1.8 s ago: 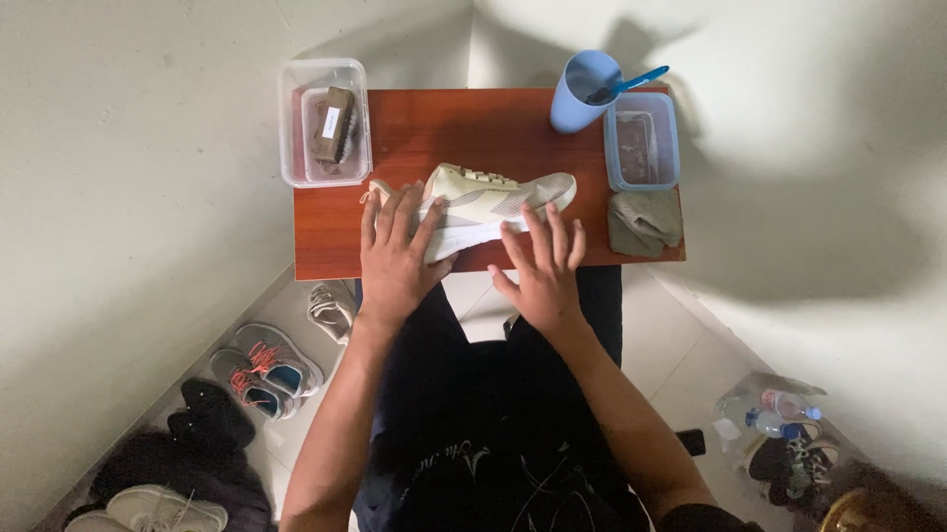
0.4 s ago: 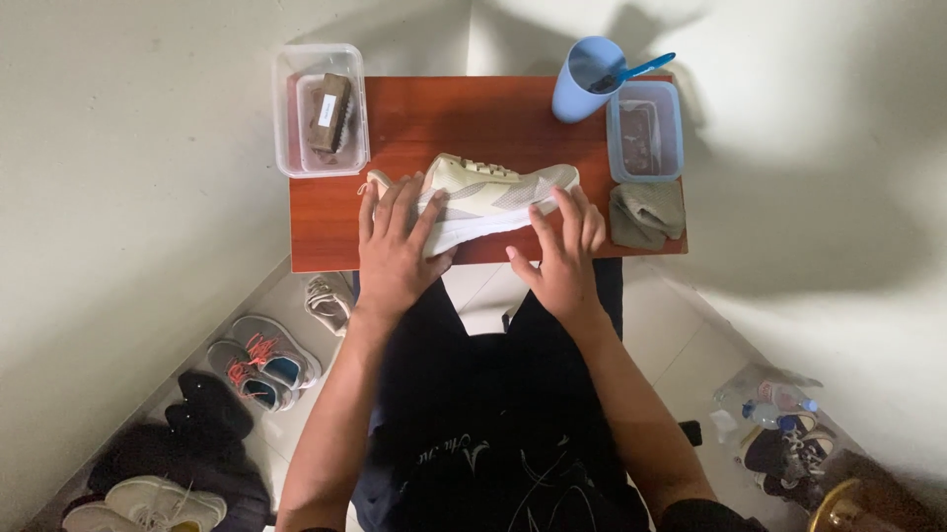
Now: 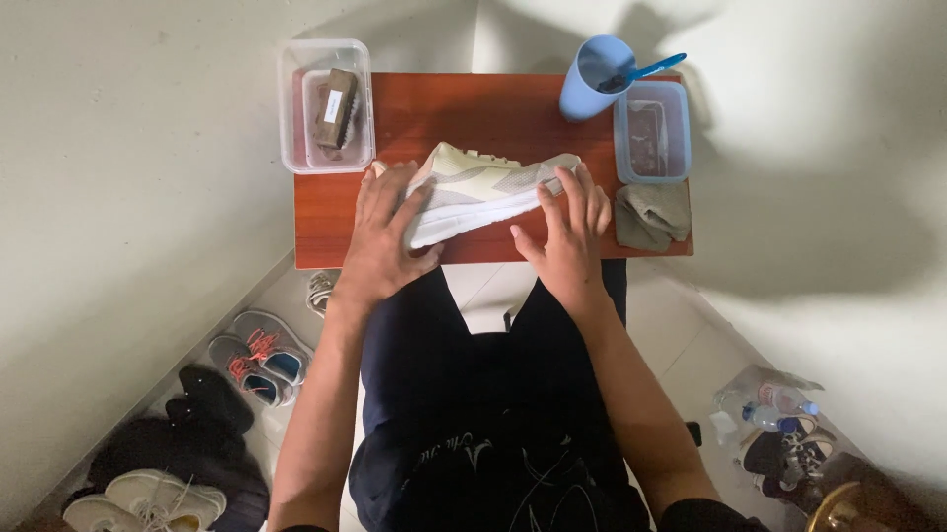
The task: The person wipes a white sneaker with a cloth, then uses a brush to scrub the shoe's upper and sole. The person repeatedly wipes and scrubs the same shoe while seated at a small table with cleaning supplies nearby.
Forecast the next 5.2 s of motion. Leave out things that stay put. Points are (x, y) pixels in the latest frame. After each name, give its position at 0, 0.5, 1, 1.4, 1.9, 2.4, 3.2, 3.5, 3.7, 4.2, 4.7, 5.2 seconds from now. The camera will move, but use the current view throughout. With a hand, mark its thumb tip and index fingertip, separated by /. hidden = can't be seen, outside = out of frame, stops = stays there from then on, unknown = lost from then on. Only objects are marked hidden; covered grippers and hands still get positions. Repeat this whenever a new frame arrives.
white and cream sneaker: (476, 192) (474, 191) (478, 188) (472, 179) (469, 165) (445, 186) stops
black long-handled brush: hidden hidden hidden hidden hidden (624, 81) (637, 107) (645, 105) (648, 120) (695, 177) (679, 143) (681, 171)
left hand: (442, 245)/(434, 186) (439, 251)/(426, 188) (446, 246)/(434, 203) (449, 239)/(437, 171) (460, 223)/(450, 161) (579, 161)/(586, 107) (579, 144)/(590, 101) (579, 143)/(587, 101) (577, 141)/(587, 103) (603, 162)/(621, 141) (602, 198)/(629, 184) (629, 171)/(633, 171)
right hand: (512, 226)/(538, 189) (435, 265)/(455, 215) (503, 227)/(515, 183) (515, 213)/(528, 163) (532, 178)/(556, 124) (620, 80)/(626, 69) (652, 127)/(659, 131) (664, 134)/(664, 122) (660, 146)/(661, 132) (703, 202)/(710, 199) (683, 171)/(684, 172) (702, 186)/(693, 175)

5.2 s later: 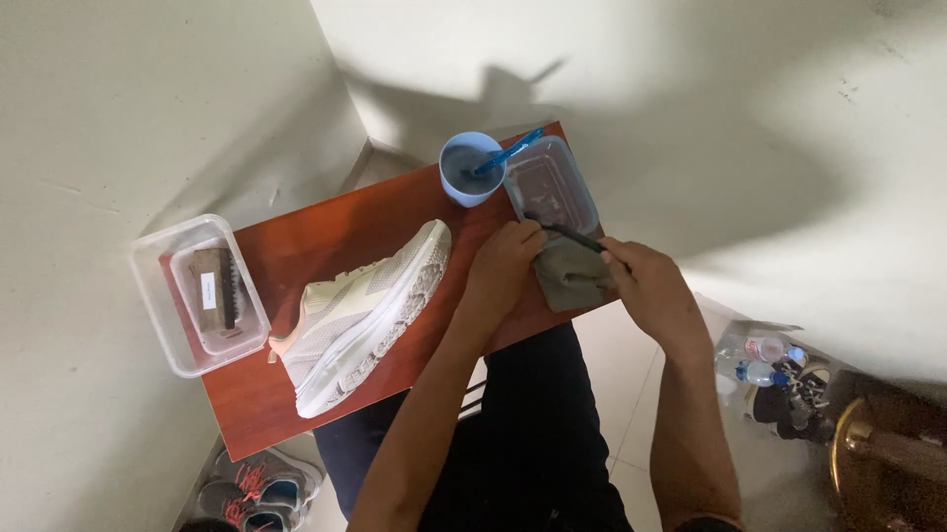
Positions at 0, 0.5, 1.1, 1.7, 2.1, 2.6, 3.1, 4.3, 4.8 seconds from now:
black long-handled brush: (583, 239) (551, 202) (577, 201) (605, 204) (587, 199) (570, 198) (551, 200) (520, 204) (546, 216)
translucent blue plastic container: (549, 189) (547, 188) (547, 189) (578, 187) (559, 182) (550, 181) (545, 179) (530, 177) (528, 184)
left hand: (535, 249)/(538, 251) (521, 260)/(539, 251) (524, 248)/(537, 252) (560, 251)/(571, 257) (558, 248)/(564, 246) (562, 253)/(559, 242) (561, 250)/(557, 243) (544, 249)/(546, 242) (543, 264)/(543, 260)
right hand: (607, 254)/(597, 238) (564, 228)/(568, 216) (603, 227)/(593, 224) (639, 247)/(627, 246) (621, 234)/(610, 237) (606, 237)/(600, 240) (590, 236)/(585, 232) (556, 238)/(553, 230) (585, 260)/(579, 256)

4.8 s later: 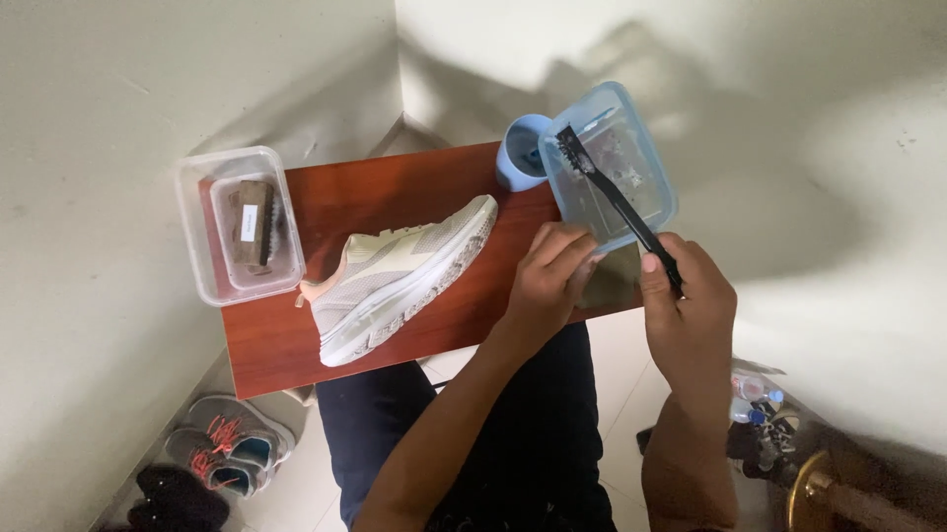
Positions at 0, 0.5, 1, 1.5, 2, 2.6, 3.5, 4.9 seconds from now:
black long-handled brush: (618, 202) (462, 216) (322, 231) (468, 218) (623, 217) (600, 202) (589, 206) (638, 190)
translucent blue plastic container: (608, 168) (457, 158) (306, 182) (454, 166) (632, 168) (609, 160) (601, 161) (640, 186)
grey-green cloth: (613, 279) (613, 279) (613, 279) (613, 279) (613, 279) (613, 279) (613, 279) (600, 255)
left hand: (602, 251)/(602, 247) (488, 250)/(494, 240) (382, 257)/(375, 251) (492, 253)/(491, 250) (627, 250)/(631, 243) (604, 232)/(606, 219) (605, 242)/(613, 226) (595, 281)/(604, 257)
right hand: (652, 250)/(642, 247) (511, 261)/(514, 234) (376, 265)/(380, 240) (518, 263)/(519, 233) (662, 258)/(642, 255) (638, 245)/(632, 229) (625, 248)/(614, 245) (661, 217)/(642, 234)

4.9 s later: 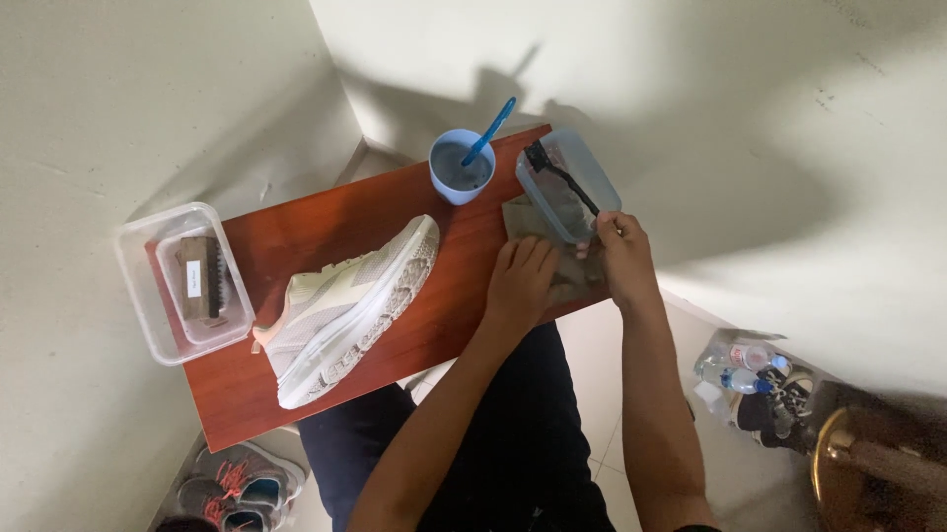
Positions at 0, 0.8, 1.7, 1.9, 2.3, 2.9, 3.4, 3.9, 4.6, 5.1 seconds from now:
white and cream sneaker: (349, 310) (349, 310) (349, 310) (349, 310) (349, 310) (349, 310) (349, 310) (349, 310) (349, 310) (369, 288)
black long-handled brush: (573, 186) (567, 183) (547, 183) (550, 180) (547, 166) (570, 209) (546, 236) (543, 186) (492, 174) (514, 182)
translucent blue plastic container: (568, 183) (560, 181) (547, 181) (547, 176) (543, 160) stops
grey-green cloth: (553, 254) (537, 261) (547, 292) (550, 287) (546, 279) stops
left hand: (555, 280)/(557, 256) (515, 262)/(486, 240) (527, 254)/(518, 234) (530, 254)/(524, 234) (523, 245)/(510, 230) (526, 261)/(490, 236) (520, 269)/(510, 260) (490, 242)/(493, 226) (457, 230)/(458, 198) (369, 333)/(321, 289)
right hand: (599, 210)/(586, 229) (590, 206)/(580, 221) (578, 207)/(568, 226) (574, 205)/(563, 227) (566, 192)/(553, 207) (594, 246)/(583, 251) (577, 265)/(568, 271) (574, 218)/(567, 204) (505, 168)/(504, 168) (550, 200)/(547, 192)

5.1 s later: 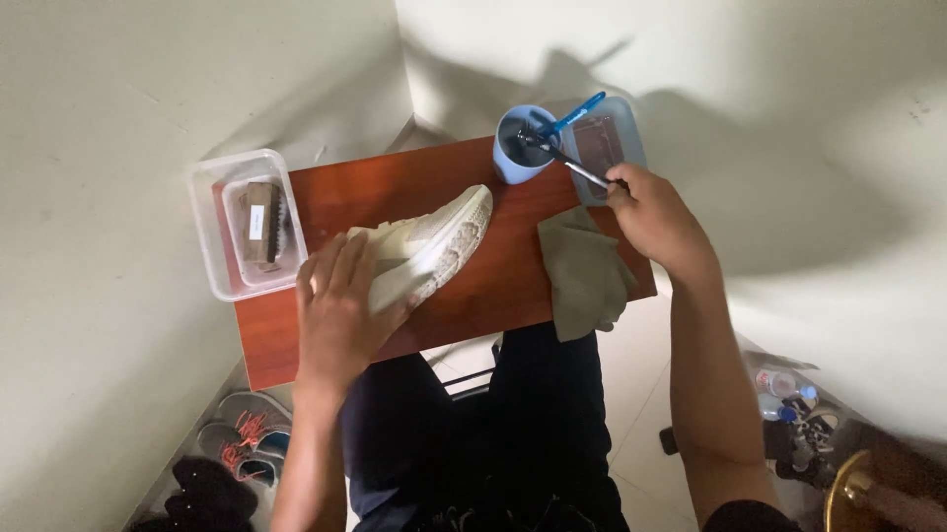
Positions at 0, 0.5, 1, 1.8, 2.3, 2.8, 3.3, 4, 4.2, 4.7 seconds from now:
white and cream sneaker: (417, 254) (412, 274) (439, 280) (446, 286) (445, 291) (433, 276) (426, 270) stops
black long-handled brush: (574, 166) (493, 277) (429, 336) (440, 357) (472, 356) (461, 358) (457, 347) (463, 343) (457, 359) (469, 346)
left hand: (415, 297)/(375, 248) (399, 348)/(352, 309) (423, 383)/(383, 360) (422, 397)/(393, 350) (433, 401)/(389, 360) (430, 384)/(391, 340) stops
right hand: (610, 186)/(606, 179) (525, 283)/(523, 290) (435, 336)/(452, 318) (443, 371)/(465, 365) (458, 361)/(499, 359) (441, 363)/(475, 359) (438, 350)/(477, 346) (431, 358)/(463, 354) (424, 372)/(454, 367) (441, 345)/(476, 354)

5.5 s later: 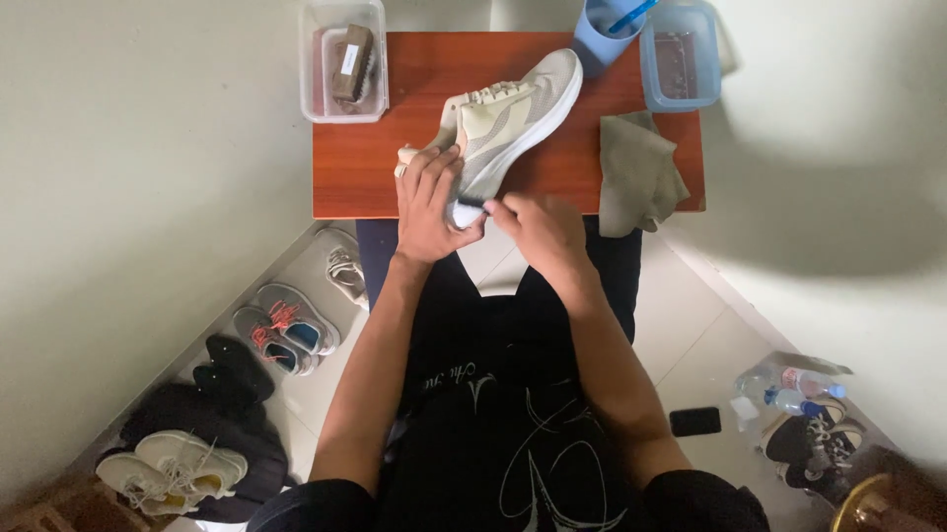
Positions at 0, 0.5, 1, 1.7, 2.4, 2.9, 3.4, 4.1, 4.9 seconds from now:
white and cream sneaker: (500, 130) (502, 129) (503, 129) (503, 130) (502, 115) (506, 117) (503, 117) (503, 115) (497, 111)
black long-handled brush: (515, 211) (525, 209) (532, 205) (531, 206) (539, 153) (518, 176) (542, 170) stops
left hand: (492, 210)/(465, 161) (492, 212)/(468, 162) (491, 211)/(466, 161) (493, 210)/(467, 160) (483, 194)/(458, 143) (486, 196)/(463, 147) (487, 198)/(463, 147) (487, 197)/(464, 147) (485, 192)/(455, 140)
right hand: (485, 203)/(518, 226) (498, 196)/(524, 221) (508, 193)/(537, 223) (498, 200)/(527, 220) (496, 146)/(509, 158) (481, 182)/(497, 184) (506, 165)/(530, 187) (513, 194)/(529, 186) (504, 179)/(524, 173)

